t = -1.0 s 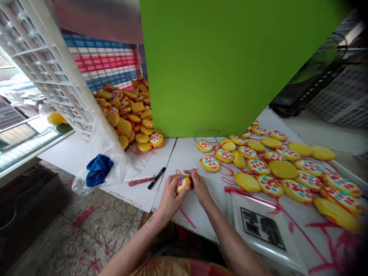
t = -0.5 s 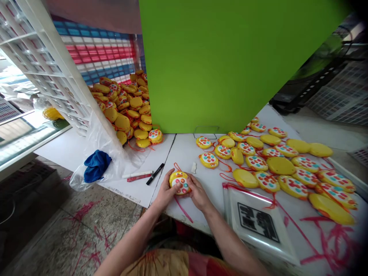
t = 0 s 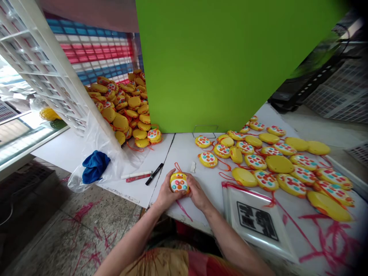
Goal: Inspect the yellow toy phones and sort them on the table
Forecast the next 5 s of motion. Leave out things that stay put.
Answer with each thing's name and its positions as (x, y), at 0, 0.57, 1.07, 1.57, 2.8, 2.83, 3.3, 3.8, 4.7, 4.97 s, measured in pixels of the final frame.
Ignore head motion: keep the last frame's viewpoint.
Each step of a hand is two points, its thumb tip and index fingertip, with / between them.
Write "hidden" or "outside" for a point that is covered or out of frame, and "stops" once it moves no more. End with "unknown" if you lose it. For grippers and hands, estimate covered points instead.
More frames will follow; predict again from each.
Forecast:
yellow toy phone: (179, 183) (180, 183) (179, 185) (272, 166) stops
yellow toy phone: hidden hidden hidden hidden hidden hidden (158, 137) (182, 178) (176, 181) (175, 183)
left hand: (186, 192)/(174, 170) (182, 189)/(174, 170) (178, 182)/(176, 174) (162, 155)/(163, 147) unknown
right hand: (187, 177)/(180, 175) (184, 182)/(181, 171) (187, 181)/(181, 173) (207, 169)/(200, 164) (185, 178)/(181, 175) (185, 178)/(181, 175) (189, 177)/(183, 171) (189, 177)/(184, 172) (184, 182)/(178, 179) (183, 183)/(178, 179)

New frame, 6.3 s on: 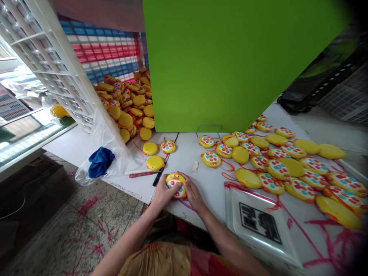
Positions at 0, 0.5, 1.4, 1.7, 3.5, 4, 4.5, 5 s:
yellow toy phone: (177, 185) (179, 186) (191, 177) (266, 150) stops
yellow toy phone: (155, 163) (155, 163) (155, 163) (156, 160) (188, 186) (187, 184) (182, 186) (183, 185)
left hand: (179, 183)/(174, 177) (182, 199)/(174, 174) (180, 172)/(179, 167) (163, 164)/(157, 152) (188, 185)/(185, 172) (194, 198)/(182, 170) (184, 184)/(179, 175) (186, 189)/(179, 176)
right hand: (185, 181)/(178, 173) (188, 181)/(179, 174) (199, 170)/(195, 167) (221, 166)/(223, 160) unknown

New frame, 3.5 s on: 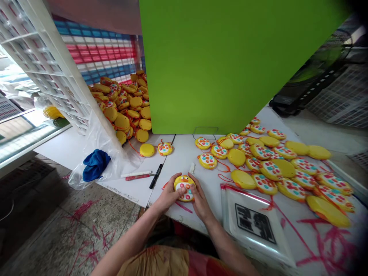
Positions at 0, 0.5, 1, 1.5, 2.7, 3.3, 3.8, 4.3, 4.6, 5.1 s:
yellow toy phone: (185, 188) (184, 187) (179, 188) (181, 188) (182, 189) (181, 190) (178, 183) (222, 153) (234, 150) (234, 150)
yellow toy phone: (165, 149) (165, 149) (165, 149) (165, 149) (165, 149) (165, 149) (165, 149) (165, 147) (164, 147) (157, 150)
small white wipe: (192, 168) (192, 168) (192, 168) (189, 170) (180, 174) (182, 175) (190, 166) stops
left hand: (185, 187)/(181, 174) (190, 200)/(179, 172) (181, 186)/(176, 178) (183, 191)/(176, 178) (183, 193)/(178, 181) (183, 192)/(177, 181) (180, 184)/(175, 176) (177, 159)/(174, 147) (170, 153)/(170, 145) (149, 148)/(156, 146)

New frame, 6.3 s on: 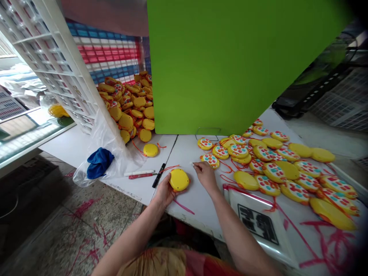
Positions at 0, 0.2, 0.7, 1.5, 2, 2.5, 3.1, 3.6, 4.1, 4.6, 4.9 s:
small white wipe: (194, 164) (182, 169) (179, 172) (177, 173) (186, 187) (184, 176) (186, 170) (193, 181) (179, 181) (190, 162) (188, 162)
left hand: (171, 173)/(178, 172) (172, 173)/(177, 171) (173, 174)/(176, 170) (171, 172)/(176, 170) (175, 173)/(176, 169) (176, 177)/(177, 169) (184, 178)/(184, 176) (184, 178)/(179, 173) (189, 186)/(181, 173) (179, 176)/(178, 172) (178, 177)/(177, 173)
right hand: (195, 166)/(191, 164) (187, 171)/(182, 169) (182, 176)/(175, 176) (184, 174)/(175, 174) (191, 188)/(185, 194) (189, 178)/(184, 175) (193, 174)/(187, 171) (199, 181)/(192, 180) (187, 179)/(177, 177) (192, 170)/(188, 165) (184, 177)/(182, 174)

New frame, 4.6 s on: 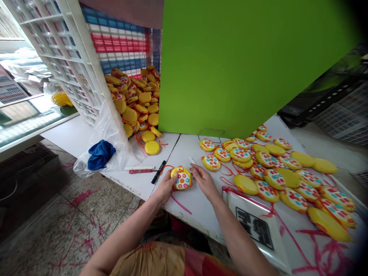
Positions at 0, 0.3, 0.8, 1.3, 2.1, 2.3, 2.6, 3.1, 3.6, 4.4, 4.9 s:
yellow toy phone: (181, 178) (181, 180) (185, 179) (249, 173) stops
yellow toy phone: (152, 148) (152, 148) (152, 148) (153, 146) (190, 181) (190, 183) (190, 183) (190, 183) (186, 182) (186, 185) (209, 172)
left hand: (181, 174)/(179, 170) (179, 175)/(178, 171) (178, 169)/(182, 168) (159, 153)/(154, 141) (190, 183)/(187, 168) (194, 195)/(185, 169) (189, 183)/(184, 167) (193, 197)/(183, 167) (187, 182)/(183, 167) (184, 175)/(187, 168) (173, 169)/(171, 160)
right hand: (193, 170)/(190, 164) (185, 175)/(183, 172) (194, 173)/(190, 169) (211, 173)/(210, 169) (197, 175)/(190, 171) (197, 175)/(190, 169) (196, 176)/(189, 167) (190, 181)/(188, 170) (192, 180)/(186, 169) (185, 186)/(181, 175) (220, 173)/(202, 172)

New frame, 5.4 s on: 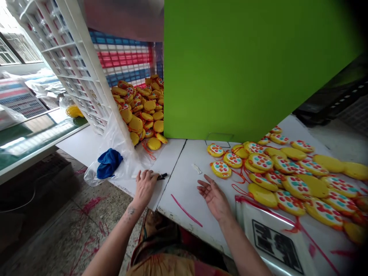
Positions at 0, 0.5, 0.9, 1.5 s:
black marker: (160, 177) (141, 168) (155, 167) hidden
red utility knife: (141, 177) (133, 174) (133, 174) hidden
white pen: (142, 172) (135, 168) (132, 170) hidden
left hand: (154, 180)/(160, 174) (158, 166)/(161, 158) (155, 168)/(158, 160) (143, 166)/(145, 159)
right hand: (212, 181)/(205, 176) (208, 183)/(202, 178) (180, 175)/(180, 166) (150, 189)/(143, 183)

